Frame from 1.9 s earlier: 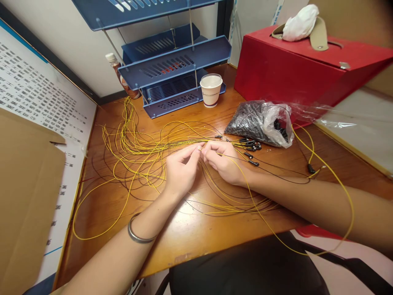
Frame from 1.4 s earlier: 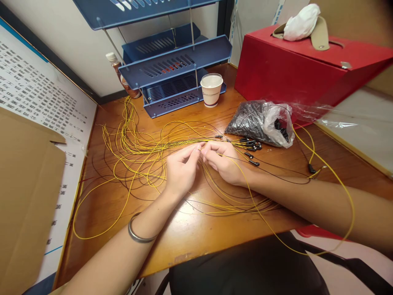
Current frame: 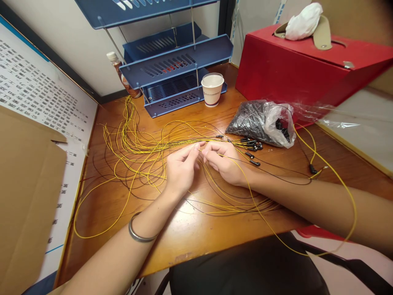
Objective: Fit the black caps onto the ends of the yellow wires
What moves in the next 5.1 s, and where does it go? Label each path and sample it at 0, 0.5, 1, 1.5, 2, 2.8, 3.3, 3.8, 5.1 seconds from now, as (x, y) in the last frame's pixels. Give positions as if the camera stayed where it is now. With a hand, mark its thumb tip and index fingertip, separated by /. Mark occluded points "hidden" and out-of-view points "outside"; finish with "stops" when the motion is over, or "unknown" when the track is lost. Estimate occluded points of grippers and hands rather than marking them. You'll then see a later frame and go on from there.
right hand: (202, 152)/(210, 165) (200, 153)/(210, 167) (201, 155)/(210, 169) (200, 158)/(207, 169) (200, 157)/(207, 170) (201, 162)/(205, 173) stops

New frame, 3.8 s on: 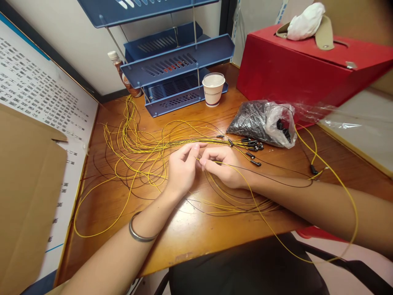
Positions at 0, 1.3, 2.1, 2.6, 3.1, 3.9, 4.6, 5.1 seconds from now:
left hand: (201, 144)/(208, 148) (201, 145)/(208, 149) (202, 145)/(209, 148) (199, 144)/(207, 148) (199, 144)/(207, 148) (202, 143)/(209, 151) (202, 143)/(210, 150) (200, 156)/(207, 146)

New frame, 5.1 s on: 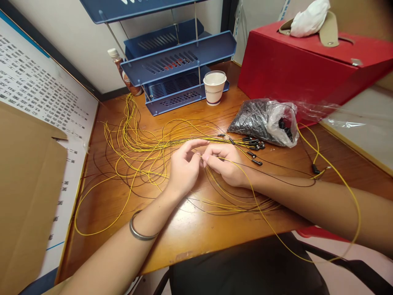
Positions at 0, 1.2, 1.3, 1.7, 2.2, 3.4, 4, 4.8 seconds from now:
left hand: (201, 155)/(208, 144) (198, 155)/(198, 157) (198, 155)/(198, 158) (198, 156)/(196, 159) (196, 157)/(195, 161) (196, 157)/(194, 160) (196, 157)/(194, 160) (194, 156)/(191, 158)

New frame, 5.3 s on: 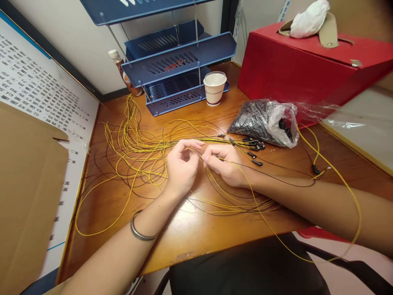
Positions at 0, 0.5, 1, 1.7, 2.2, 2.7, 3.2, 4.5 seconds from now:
left hand: (197, 156)/(199, 150) (197, 155)/(199, 158) (198, 156)/(199, 158) (196, 156)/(195, 161) (195, 157)/(195, 161) (195, 156)/(197, 149) (196, 157)/(197, 160) (197, 158)/(197, 161)

